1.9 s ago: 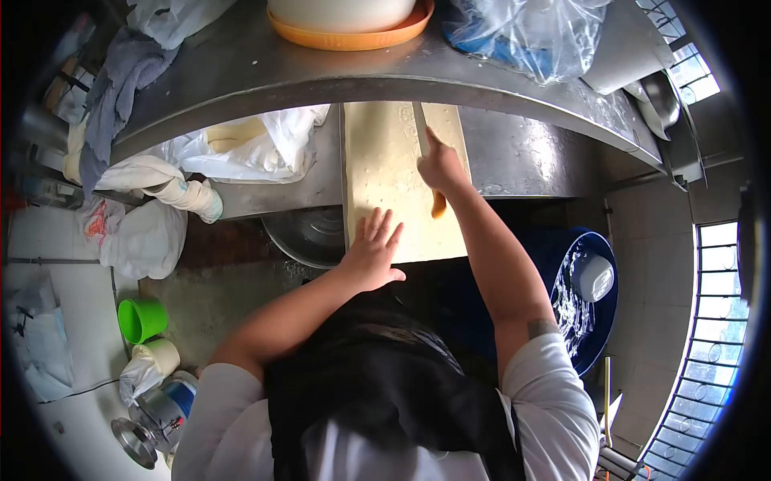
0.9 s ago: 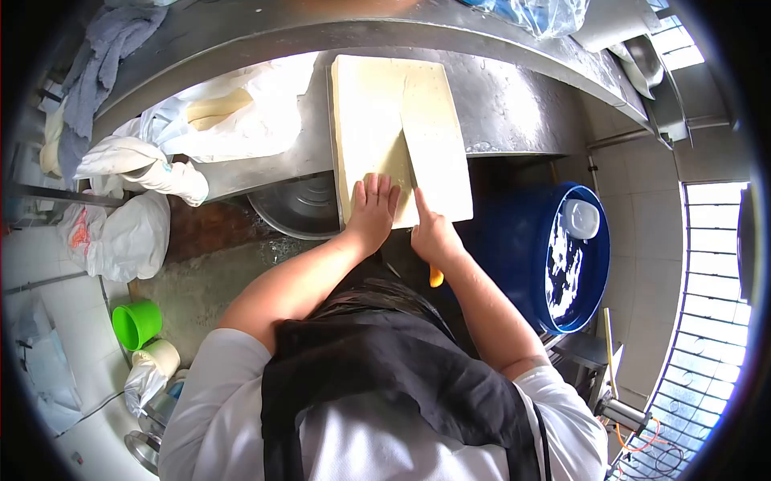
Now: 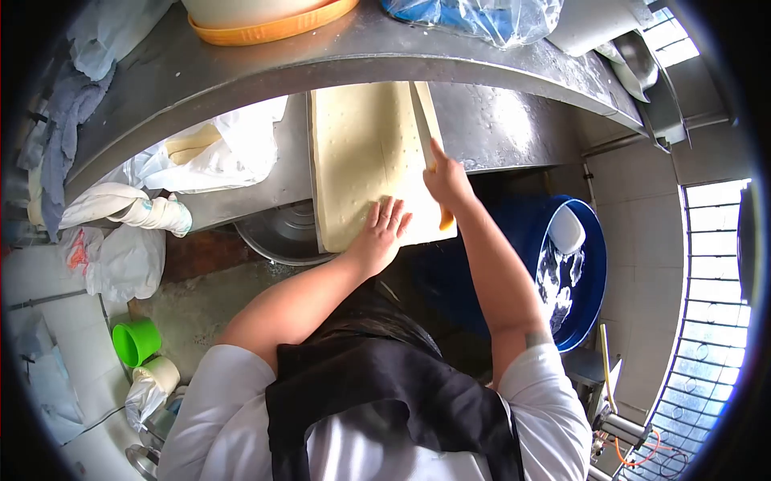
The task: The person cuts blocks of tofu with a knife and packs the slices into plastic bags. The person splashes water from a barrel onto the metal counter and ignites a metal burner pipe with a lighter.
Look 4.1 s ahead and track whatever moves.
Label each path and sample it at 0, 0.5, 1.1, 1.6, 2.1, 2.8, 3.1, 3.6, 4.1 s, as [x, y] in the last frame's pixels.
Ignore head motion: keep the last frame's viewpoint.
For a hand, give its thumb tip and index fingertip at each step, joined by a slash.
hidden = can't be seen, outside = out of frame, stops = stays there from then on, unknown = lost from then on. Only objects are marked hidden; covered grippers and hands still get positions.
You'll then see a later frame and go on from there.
knife with orange handle: [432, 150] [421, 139] [449, 292] [378, 161] [351, 128] [447, 296] [471, 222] [527, 173] [441, 140]
large tofu slab: [378, 156] [378, 156] [378, 156] [378, 156] [378, 156] [379, 157] [388, 154] [421, 139] [420, 138]
flat metal tray: hidden hidden hidden hidden hidden [379, 165] [387, 161] [425, 146] hidden
left hand: [396, 238]/[408, 210] [398, 233]/[404, 206] [401, 229]/[411, 201] [346, 238]/[347, 201] [347, 233]/[346, 198] [358, 224]/[336, 189] [353, 212]/[346, 223] [408, 201]/[406, 164] [404, 197]/[411, 158]
right hand: [434, 169]/[435, 136] [424, 152]/[419, 120] [450, 341]/[458, 308] [380, 176]/[383, 142] [352, 145]/[354, 115] [426, 338]/[447, 317] [444, 221]/[454, 222] [507, 178]/[513, 181] [440, 144]/[445, 116]

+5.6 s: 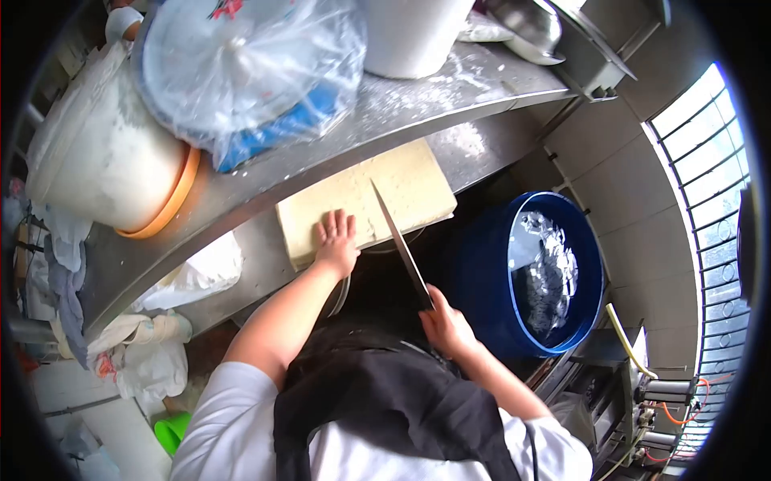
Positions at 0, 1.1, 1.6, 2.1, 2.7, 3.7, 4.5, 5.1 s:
knife with orange handle: [412, 267] [497, 57] [507, 64] stops
white plastic bag of tofu: [199, 271] [199, 271] [193, 267] [233, 267] [234, 277] stops
rectangular tofu block: hidden hidden hidden hidden hidden hidden [349, 246] [264, 283]
left hand: [358, 249]/[350, 213] [272, 330]/[252, 319] [142, 276]/[124, 276] [167, 270]/[159, 267] [148, 281]/[143, 269] [332, 295]/[330, 285] [349, 264]/[343, 258] [206, 263]/[218, 245]
right hand: [424, 316]/[429, 283] [502, 51]/[502, 37] [217, 311]/[189, 297] [254, 274]/[257, 270] [269, 258]/[253, 217] [379, 219]/[381, 228] [360, 240]/[351, 245] [247, 277]/[235, 258]

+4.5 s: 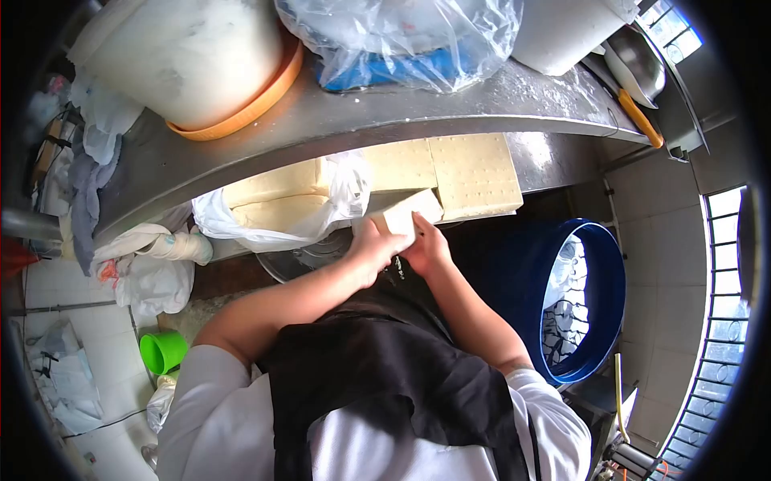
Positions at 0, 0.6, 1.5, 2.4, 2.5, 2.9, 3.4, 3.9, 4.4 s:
white plastic bag of tofu: [283, 202] [283, 202] [283, 202] [277, 212] [276, 211] stops
rectangular tofu block: [406, 213] [315, 227] [277, 218] [273, 208] [273, 208] [266, 209] [275, 212] stops
left hand: [406, 232]/[400, 223] [259, 188]/[275, 174] [247, 214]/[235, 212] [246, 193]/[241, 201] [252, 201]/[239, 199] [231, 243]/[216, 221] [251, 232]/[248, 196] [236, 207]/[231, 163] [366, 270]/[372, 255]
right hand: [418, 210]/[406, 212] [305, 215]/[292, 191] [293, 229]/[296, 196] [296, 194]/[312, 186] [293, 192]/[306, 194] [304, 216]/[304, 186] [280, 188]/[292, 174] [303, 184]/[289, 153] [426, 230]/[428, 233]

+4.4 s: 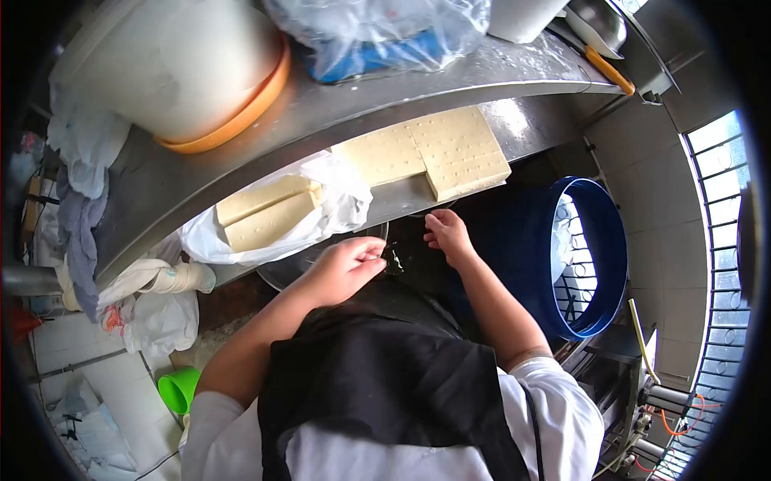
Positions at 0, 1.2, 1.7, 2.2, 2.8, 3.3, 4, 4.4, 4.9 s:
rectangular tofu block: [388, 170] [384, 244] [264, 200] [269, 201] [262, 201] [262, 201] [262, 201] hidden hidden
rectangular tofu block: hidden [384, 147] [384, 147] [384, 147] [384, 147] [391, 149] [388, 153] [389, 160] [385, 168]
left hand: [377, 260]/[379, 245] [365, 253]/[358, 243] [216, 198]/[212, 188] [220, 215]/[206, 201] [372, 131]/[342, 123] [375, 153]/[365, 151] [365, 151]/[335, 145] [358, 144]/[347, 140] [373, 149]/[362, 147]
right hand: [424, 213]/[426, 216] [410, 212]/[398, 213] [282, 178]/[281, 159] [305, 178]/[301, 170] [428, 252]/[428, 248] [426, 220]/[422, 222] [422, 187]/[423, 188] [432, 179]/[431, 181] [412, 125]/[405, 125]

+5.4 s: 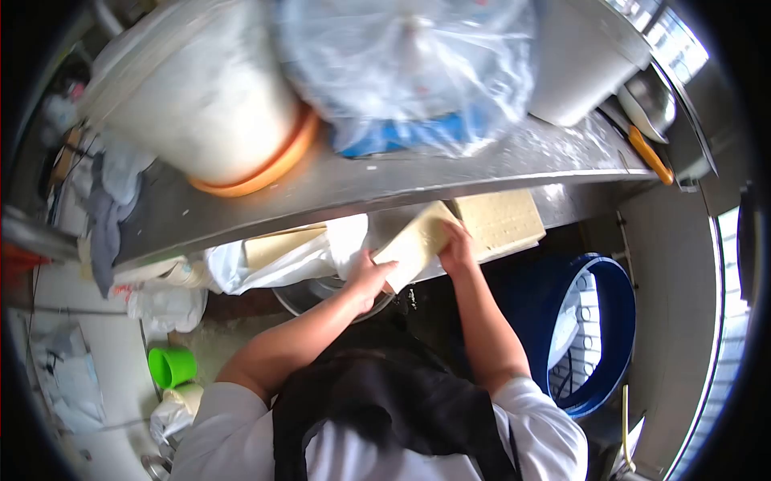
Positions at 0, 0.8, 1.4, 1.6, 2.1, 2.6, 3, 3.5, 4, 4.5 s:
rectangular tofu block: [416, 245] [288, 244] [272, 245] stops
rectangular tofu block: hidden hidden hidden hidden hidden [414, 206] [414, 245] [315, 295] [363, 325] [426, 292]
left hand: [398, 259]/[384, 251] [256, 236]/[248, 229] [240, 255]/[231, 211] [251, 250]/[235, 218] [408, 172]/[384, 163] [407, 181]/[401, 179] [399, 262]/[389, 251] [292, 314]/[296, 288] [354, 227]/[354, 239] [385, 264]/[381, 247]
right hand: [445, 221]/[445, 212] [316, 230]/[333, 204] [314, 226]/[311, 192] [394, 249]/[400, 231] [429, 273]/[444, 252] [430, 259]/[443, 247] [435, 213]/[428, 213] [363, 275]/[365, 234] [402, 319]/[414, 273] [470, 286]/[502, 241]

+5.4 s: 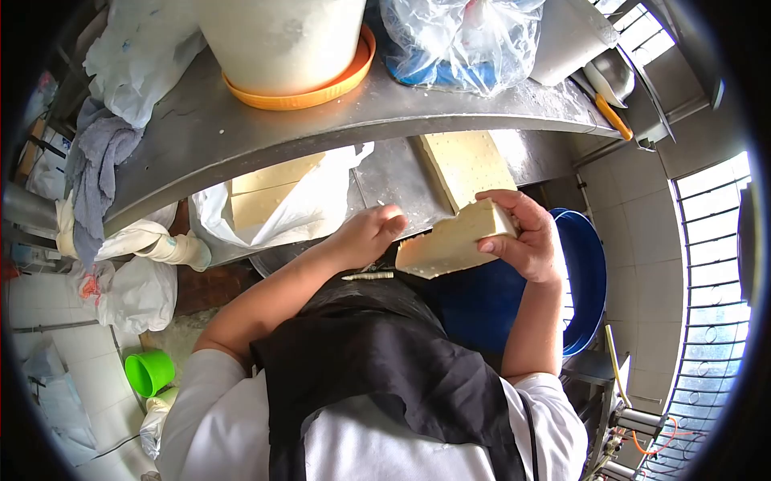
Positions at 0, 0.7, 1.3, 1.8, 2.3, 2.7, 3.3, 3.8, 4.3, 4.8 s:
white plastic bag of tofu: [275, 201] [275, 201] [275, 201] [275, 201] [275, 201] [275, 201] [275, 201] [297, 202] stops
rectangular tofu block: [454, 240] [398, 207] [274, 173] [286, 176] [282, 197] stops
left hand: [410, 220]/[395, 228] [322, 236]/[341, 225] [237, 151]/[232, 145] [250, 185]/[235, 163] [316, 194]/[311, 176] [361, 193]/[347, 172] [277, 289]/[270, 290] [323, 241]/[315, 235] [365, 260]/[355, 247] [421, 251]/[409, 204]
right hand: [477, 247]/[480, 197] [464, 171]/[457, 140] [297, 144]/[302, 127] [315, 151]/[315, 136] [436, 213]/[438, 207] [482, 123]/[486, 116] [481, 113]/[491, 107] [478, 91]/[492, 84] [455, 166]/[478, 154] [562, 166]/[583, 167]

